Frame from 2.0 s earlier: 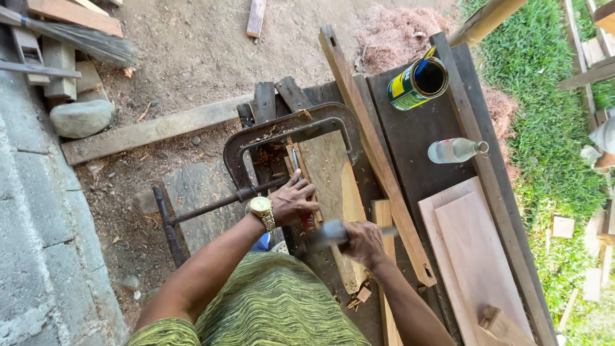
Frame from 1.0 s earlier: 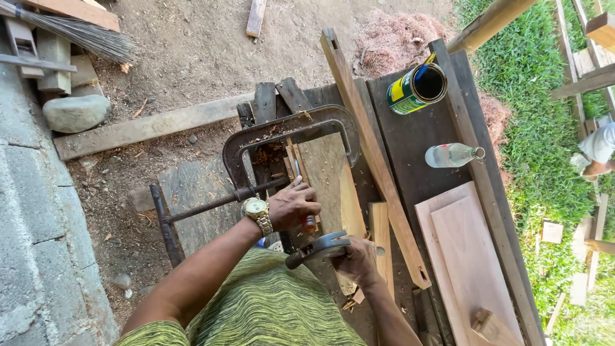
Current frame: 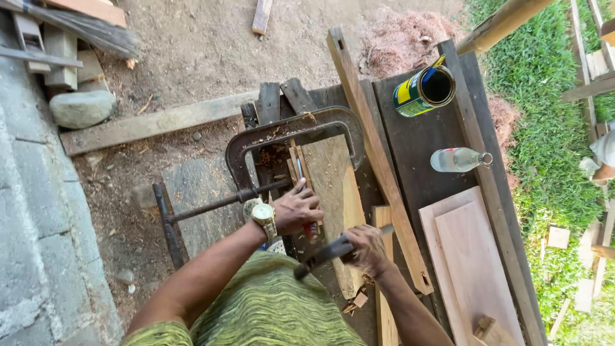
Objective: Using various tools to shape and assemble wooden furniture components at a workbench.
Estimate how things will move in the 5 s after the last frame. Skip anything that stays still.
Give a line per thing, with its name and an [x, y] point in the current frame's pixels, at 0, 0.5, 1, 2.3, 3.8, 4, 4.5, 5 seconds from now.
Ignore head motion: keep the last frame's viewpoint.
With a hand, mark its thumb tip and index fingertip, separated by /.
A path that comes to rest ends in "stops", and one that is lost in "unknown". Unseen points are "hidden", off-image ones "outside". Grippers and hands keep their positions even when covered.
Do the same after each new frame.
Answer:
right hand: [342, 242]/[345, 244] [345, 251]/[348, 246] [346, 240]/[346, 238] [343, 240]/[346, 238] [353, 249]/[355, 245] [353, 244]/[355, 238] [352, 243]/[352, 243] [350, 239]/[348, 238]

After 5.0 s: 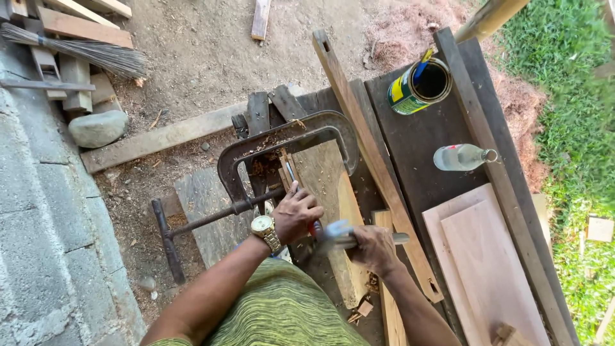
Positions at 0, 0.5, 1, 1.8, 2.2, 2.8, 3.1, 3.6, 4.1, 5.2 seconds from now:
claw hammer: [348, 237] [348, 236] [348, 235] [340, 242] [342, 240] [342, 257] [362, 280] [362, 313] [367, 337] [364, 322]
red-handled chisel: [302, 200] [302, 195] [299, 195] [298, 195] [298, 196] [291, 200] [242, 158] [313, 267] [326, 281] [328, 273]
left hand: [313, 224]/[314, 216] [314, 220]/[315, 213] [312, 216]/[312, 212] [307, 222]/[312, 214] [303, 219]/[304, 216] [305, 206]/[307, 211] [270, 175]/[269, 171] [321, 294]/[323, 293] [334, 310]/[339, 300] [335, 298]/[341, 295]
right hand: [351, 239]/[349, 238] [351, 235]/[354, 238] [350, 235]/[355, 236] [341, 243]/[342, 242] [340, 237]/[343, 241] [342, 257]/[342, 257] [351, 282]/[362, 296] [353, 322]/[366, 330] [360, 343]/[365, 339] [366, 320]/[366, 322]

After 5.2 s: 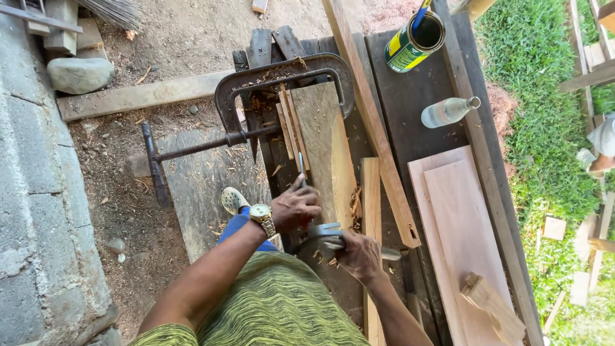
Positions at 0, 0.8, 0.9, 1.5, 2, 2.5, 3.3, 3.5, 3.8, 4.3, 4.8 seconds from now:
claw hammer: [336, 242] [337, 240] [337, 248] [338, 235] [337, 252] [337, 239] [340, 227] [341, 222] [340, 223] [341, 217] [338, 211]
red-handled chisel: [306, 192] [306, 192] [304, 194] [304, 190] [301, 187] [303, 188] [301, 180] [300, 178] [302, 178] [300, 172] [298, 164]
left hand: [310, 218]/[316, 213] [308, 218]/[313, 214] [306, 222]/[312, 213] [308, 213]/[310, 210] [306, 219]/[310, 206] [303, 214]/[311, 207] [302, 208]/[307, 199] [304, 197]/[306, 195] [304, 198]/[308, 195] [304, 197]/[310, 192] [303, 192]/[308, 184]
right hand: [338, 241]/[338, 243] [332, 241]/[339, 241] [335, 247]/[336, 242] [339, 235]/[344, 233] [334, 248]/[342, 244] [336, 241]/[336, 235] [338, 230]/[337, 225] [343, 220]/[341, 221] [338, 223]/[338, 224] [341, 216]/[345, 221] [343, 211]/[344, 211]

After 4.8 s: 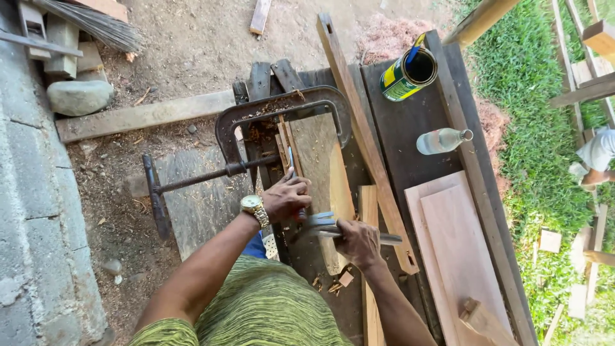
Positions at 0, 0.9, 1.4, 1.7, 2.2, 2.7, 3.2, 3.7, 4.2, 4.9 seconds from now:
claw hammer: [336, 231] [345, 269] [346, 250] [345, 247] [342, 243] [340, 232] [336, 228] [337, 230] [336, 222] [338, 236]
red-handled chisel: [296, 185] [307, 213] [305, 205] [303, 204] [301, 194] [297, 185] [297, 185] [296, 176] [295, 181] [281, 168]
left hand: [301, 211]/[305, 204] [309, 237]/[325, 229] [309, 229]/[320, 222] [304, 229]/[318, 219] [312, 222]/[313, 211] [305, 209]/[309, 200] [303, 210]/[311, 200] [307, 203]/[308, 190] [304, 203]/[306, 198] [298, 194]/[305, 188]
right hand: [341, 231]/[342, 230] [346, 263]/[343, 265] [348, 250]/[344, 250] [345, 250]/[343, 245] [342, 246]/[343, 241] [342, 231]/[339, 231] [338, 228]/[339, 228] [336, 227]/[334, 228] [337, 222]/[338, 226] [335, 239]/[341, 241]

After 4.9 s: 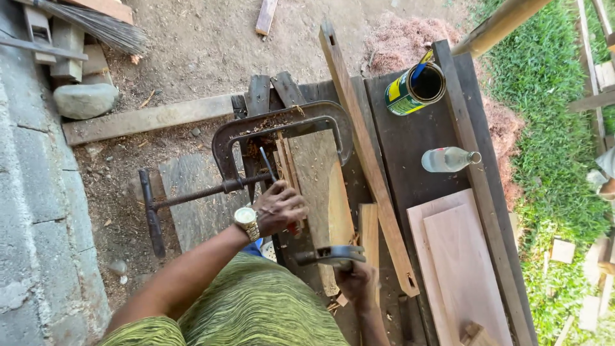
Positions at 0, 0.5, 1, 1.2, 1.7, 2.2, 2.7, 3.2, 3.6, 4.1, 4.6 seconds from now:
claw hammer: [339, 259] [337, 275] [347, 277] [357, 279] [355, 310] outside outside [283, 327] [280, 311] [283, 310] [287, 312]
red-handled chisel: [280, 190] [221, 134] [245, 230] [243, 215] [271, 253] [297, 261] [286, 255] [291, 249] [290, 241] [290, 228] [293, 237]
left hand: [298, 216]/[305, 211] [239, 132]/[251, 107] [255, 254]/[253, 248] [249, 240]/[259, 229] [279, 283]/[286, 262] [295, 311]/[314, 293] [276, 282]/[295, 279] [294, 274]/[307, 270] [288, 267]/[306, 265] [288, 259]/[305, 256] [294, 267]/[312, 262]
right hand: [336, 261]/[342, 264] [331, 285]/[339, 281] [335, 283]/[344, 284] [343, 282]/[349, 288] [347, 305]/[346, 312] [322, 334]/[323, 342] [280, 334]/[278, 341] [271, 309]/[277, 309] [269, 304]/[277, 302] [276, 304]/[283, 302] [280, 302]/[287, 298]

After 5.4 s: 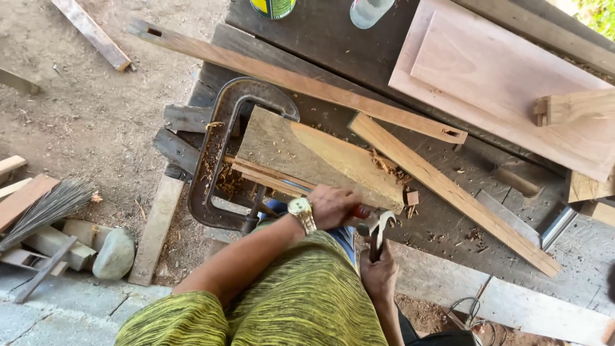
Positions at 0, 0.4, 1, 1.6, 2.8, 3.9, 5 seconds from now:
claw hammer: [376, 240] [374, 237] [403, 240] [486, 248] [541, 231] [549, 239] [549, 239]
red-handled chisel: [329, 199] [324, 193] [238, 215] [350, 284] [513, 275] stops
left hand: [359, 220]/[362, 202] [344, 216]/[352, 195] [278, 191]/[280, 166] [364, 258]/[366, 248] [466, 239]/[481, 232] [439, 240]/[443, 227] [292, 288]/[291, 275]
right hand: [369, 251]/[370, 241] [364, 245]/[367, 237] [389, 244]/[398, 235] [472, 261]/[481, 251] [535, 239]/[540, 224] [464, 240]/[459, 229] [395, 244]/[391, 239]

